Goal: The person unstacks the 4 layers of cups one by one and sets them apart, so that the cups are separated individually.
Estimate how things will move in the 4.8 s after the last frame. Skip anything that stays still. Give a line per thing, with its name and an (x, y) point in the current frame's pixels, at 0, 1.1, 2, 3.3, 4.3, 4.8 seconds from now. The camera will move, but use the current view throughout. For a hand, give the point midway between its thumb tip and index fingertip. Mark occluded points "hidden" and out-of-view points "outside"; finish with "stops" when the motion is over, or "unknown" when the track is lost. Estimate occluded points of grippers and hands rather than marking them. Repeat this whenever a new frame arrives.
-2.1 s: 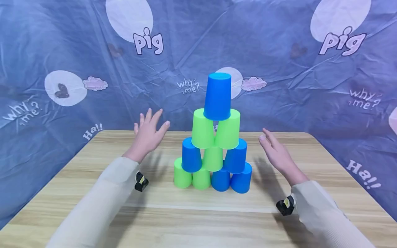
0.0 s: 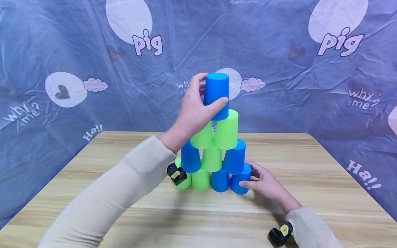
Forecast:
blue plastic cup: (216, 96) (218, 97) (195, 84) (143, 115) (139, 138) (137, 145)
left hand: (220, 85) (220, 86) (197, 73) (140, 110) (136, 135) (135, 141)

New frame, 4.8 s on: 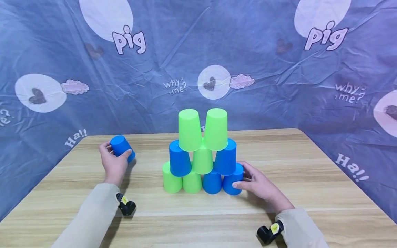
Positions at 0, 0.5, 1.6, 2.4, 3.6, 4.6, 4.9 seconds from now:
blue plastic cup: (123, 149) (123, 153) (122, 155) (121, 156) (119, 159) stops
left hand: (120, 145) (121, 149) (119, 153) (117, 150) (162, 121) (189, 125) (191, 127)

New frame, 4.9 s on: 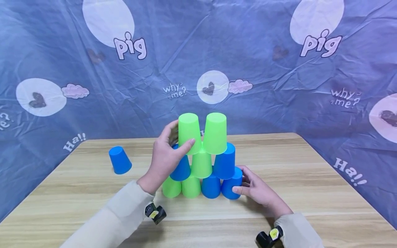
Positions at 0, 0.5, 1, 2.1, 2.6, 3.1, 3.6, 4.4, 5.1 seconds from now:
green plastic cup: (189, 134) (190, 134) (187, 132) (165, 129) (149, 132) (134, 136) (116, 143) (92, 152) (86, 160)
left hand: (190, 130) (191, 130) (189, 128) (165, 126) (148, 129) (132, 133) (113, 140) (88, 151) (80, 160)

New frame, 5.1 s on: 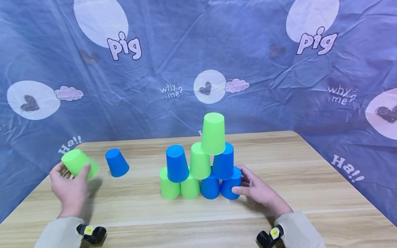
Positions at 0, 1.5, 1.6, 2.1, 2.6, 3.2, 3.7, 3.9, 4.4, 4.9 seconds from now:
green plastic cup: (80, 164) (87, 177) (88, 177) (92, 177) stops
left hand: (75, 164) (83, 175) (83, 175) (79, 155) (105, 134) (148, 125) (184, 125) (193, 126) (205, 125) (213, 126)

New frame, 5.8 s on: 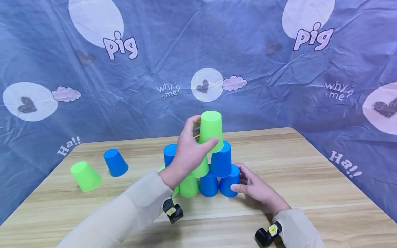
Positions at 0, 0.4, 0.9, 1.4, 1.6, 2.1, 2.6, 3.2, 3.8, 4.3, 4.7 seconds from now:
green plastic cup: (211, 132) (209, 129) (201, 127) (187, 126) (182, 126) (162, 126) (140, 128) (123, 140) (117, 153) (107, 164) (102, 171)
left hand: (215, 126) (211, 124) (202, 122) (188, 122) (183, 122) (161, 122) (139, 125) (121, 137) (115, 150) (104, 164) (98, 170)

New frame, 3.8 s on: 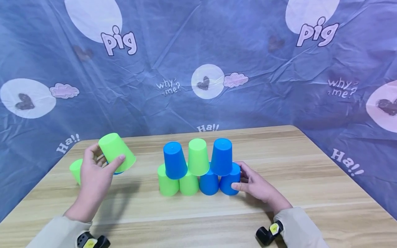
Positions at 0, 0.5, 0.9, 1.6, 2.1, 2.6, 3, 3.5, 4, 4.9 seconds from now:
green plastic cup: (117, 152) (106, 163) (101, 170) (99, 176) (100, 178) (100, 179) stops
left hand: (115, 149) (103, 163) (98, 169) (94, 176) (95, 179) (95, 179) (94, 180) (86, 170) (97, 156) (162, 159)

